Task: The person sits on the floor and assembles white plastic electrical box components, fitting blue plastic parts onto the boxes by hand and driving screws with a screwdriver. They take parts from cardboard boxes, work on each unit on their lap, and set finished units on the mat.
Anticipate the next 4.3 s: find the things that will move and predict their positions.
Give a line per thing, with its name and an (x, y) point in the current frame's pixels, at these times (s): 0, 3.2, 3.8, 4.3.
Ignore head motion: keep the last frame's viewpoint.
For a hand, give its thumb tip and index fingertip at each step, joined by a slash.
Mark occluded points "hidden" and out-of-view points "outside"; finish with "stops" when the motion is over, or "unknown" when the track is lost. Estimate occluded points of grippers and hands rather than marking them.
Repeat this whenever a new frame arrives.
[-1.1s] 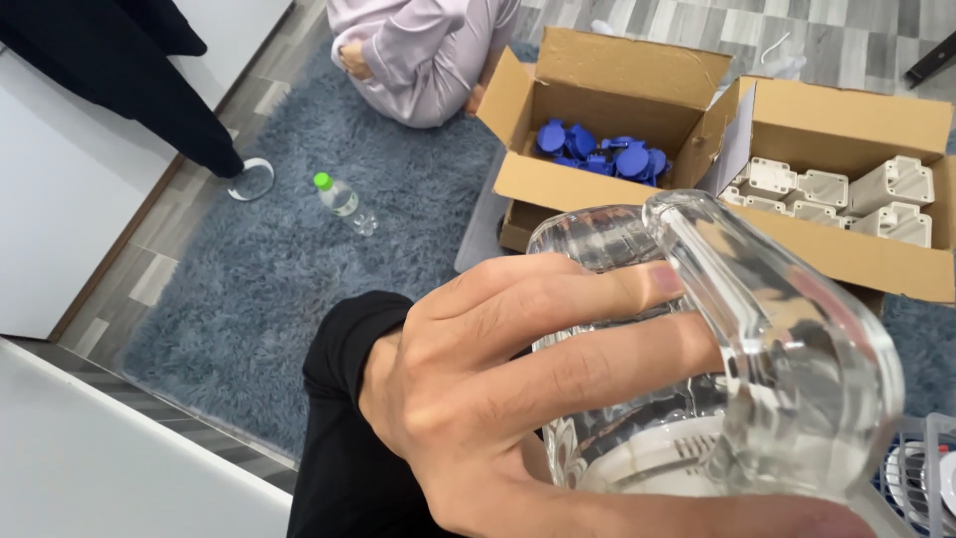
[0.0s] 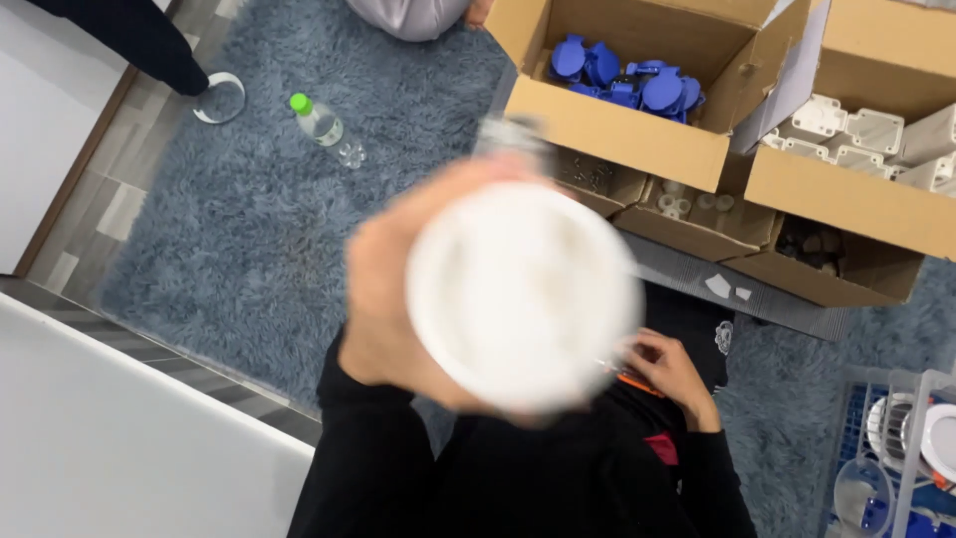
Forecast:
clear water jug with white lid: (523, 291) (422, 231) stops
orange-handled screwdriver: (627, 377) (638, 360) stops
left hand: (559, 399)/(512, 168) (478, 270)/(456, 249) (571, 308)/(566, 281) (614, 307)/(619, 288)
right hand: (623, 356)/(617, 350) outside outside unknown

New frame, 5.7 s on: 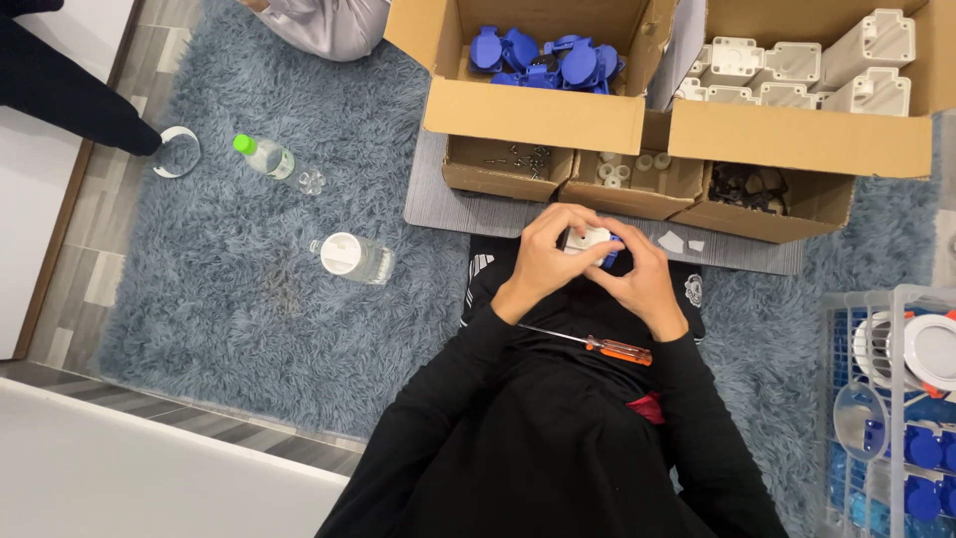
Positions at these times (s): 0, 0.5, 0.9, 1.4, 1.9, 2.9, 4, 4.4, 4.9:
orange-handled screwdriver: (592, 344) (592, 344) (592, 344) (592, 344) (592, 344) (592, 344) (587, 345) (613, 339) (718, 313)
left hand: (609, 239)/(581, 242) (602, 242)/(587, 228) (580, 252)/(602, 227) (613, 246)/(602, 217) (599, 245)/(598, 226) (648, 183)/(647, 166) (608, 265)/(613, 232) stops
right hand: (580, 269)/(600, 223) (579, 269)/(599, 222) (582, 270)/(602, 224) (580, 268)/(600, 222) (580, 269)/(600, 222) (582, 271)/(603, 229) (602, 354)/(599, 338) (637, 356)/(634, 337) (771, 331)/(774, 317)

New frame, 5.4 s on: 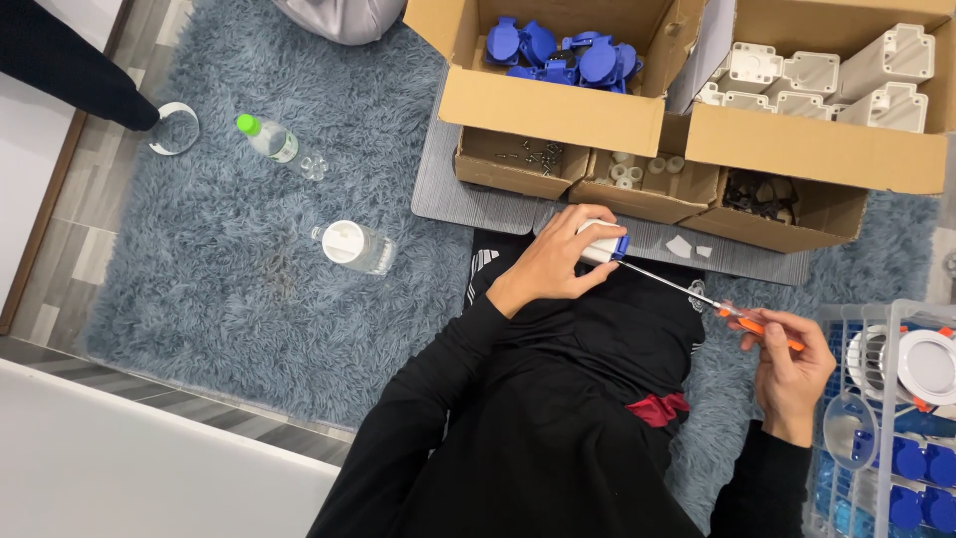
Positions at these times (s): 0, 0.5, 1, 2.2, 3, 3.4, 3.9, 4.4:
right hand: (771, 327)/(771, 315) (764, 318)/(754, 308) (771, 314)/(752, 301) (756, 317)/(759, 305) (757, 324)/(761, 303) (752, 333)/(773, 311) (757, 332)/(777, 310) (763, 327)/(778, 305)

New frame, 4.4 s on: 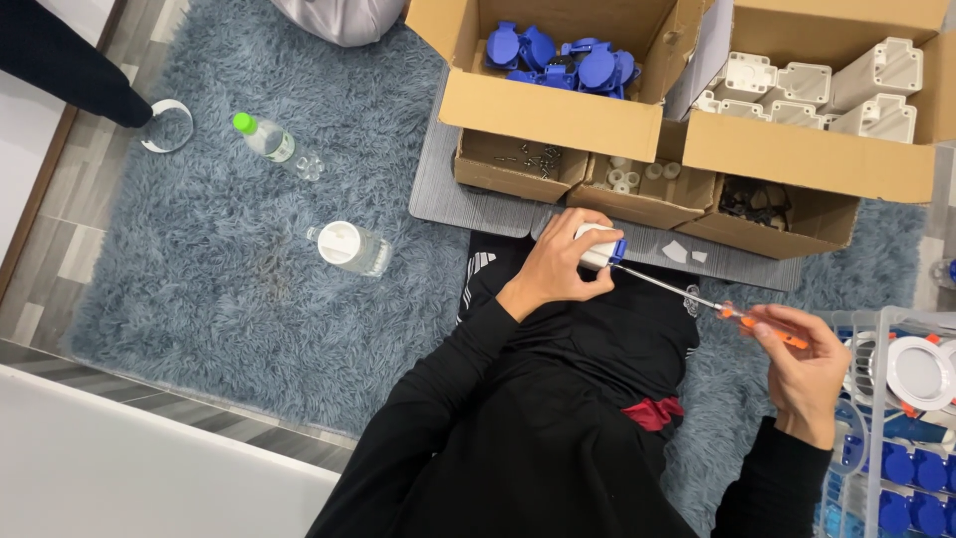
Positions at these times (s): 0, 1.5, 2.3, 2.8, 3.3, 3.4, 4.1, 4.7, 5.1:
orange-handled screwdriver: (720, 308) (738, 311) (753, 306) (750, 303) (731, 302) (727, 302) (720, 298) stops
right hand: (760, 332)/(775, 310) (785, 334)/(786, 318) (792, 340)/(802, 321) (807, 325)/(805, 315) (787, 324)/(786, 313) (783, 322)/(782, 312) (775, 315)/(770, 305) (759, 309)/(750, 301) (742, 330)/(752, 310)

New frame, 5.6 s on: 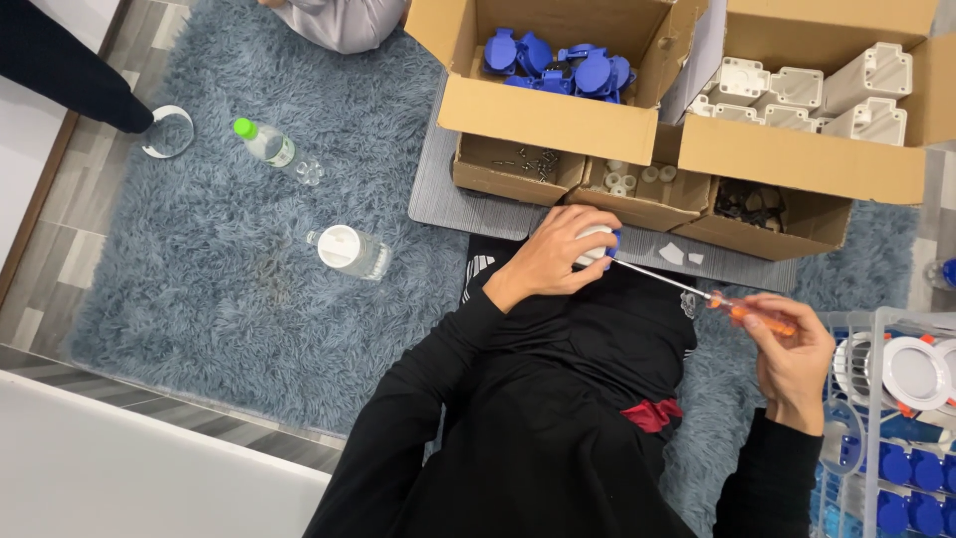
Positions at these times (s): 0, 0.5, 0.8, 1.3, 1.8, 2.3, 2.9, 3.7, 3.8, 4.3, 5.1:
orange-handled screwdriver: (711, 299) (708, 302) (707, 304) (708, 301) (711, 297) (713, 302) (714, 301) (719, 307) (721, 306) (737, 311) (737, 297)
left hand: (603, 261)/(613, 247) (603, 263)/(614, 248) (604, 262)/(614, 248) (603, 263)/(613, 249) (603, 263)/(612, 249) (603, 262)/(612, 249) (601, 266)/(610, 248) (607, 258)/(611, 243) (610, 257)/(618, 242) (571, 200)/(572, 195) (612, 259)/(615, 214)
right hand: (749, 322)/(764, 303) (748, 316)/(752, 303) (755, 310)/(741, 300) (748, 320)/(750, 301) (738, 330)/(758, 309) (746, 329)/(762, 310) (742, 331)/(759, 308) (751, 336)/(761, 318) (754, 337)/(764, 319) (773, 338)/(781, 321) (785, 324)/(786, 308)

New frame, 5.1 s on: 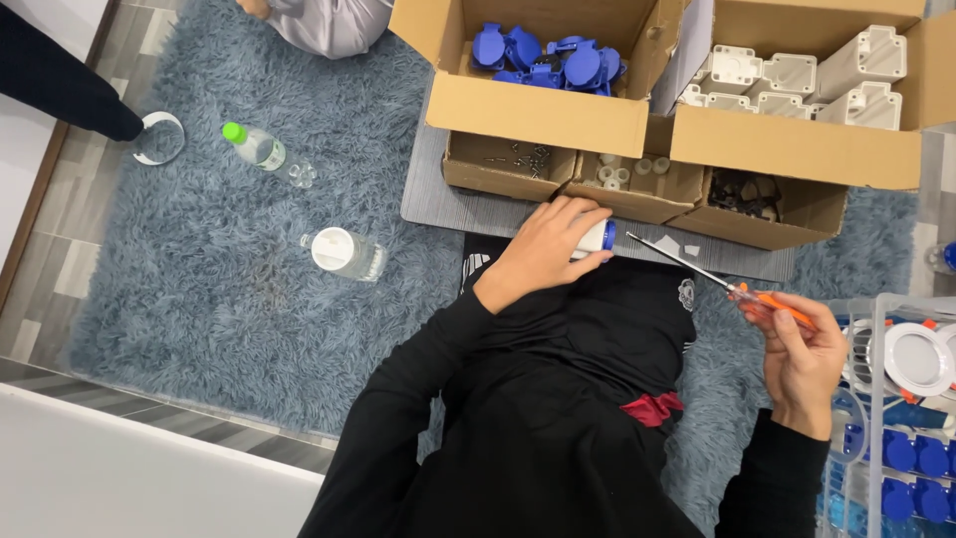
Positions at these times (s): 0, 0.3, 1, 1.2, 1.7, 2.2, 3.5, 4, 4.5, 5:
orange-handled screwdriver: (733, 288) (730, 291) (716, 294) (716, 292) (719, 289) (716, 287) (709, 287) stops
left hand: (605, 254)/(607, 209) (598, 261)/(616, 220) (609, 265)/(607, 247) stops
right hand: (782, 314)/(782, 298) (779, 313)/(780, 297) (768, 314)/(768, 298) (767, 312)/(766, 298) (775, 304)/(771, 294) (759, 303)/(756, 290) (742, 311)/(759, 285) (742, 308)/(753, 281) (739, 311)/(752, 288) (744, 311)/(750, 295)

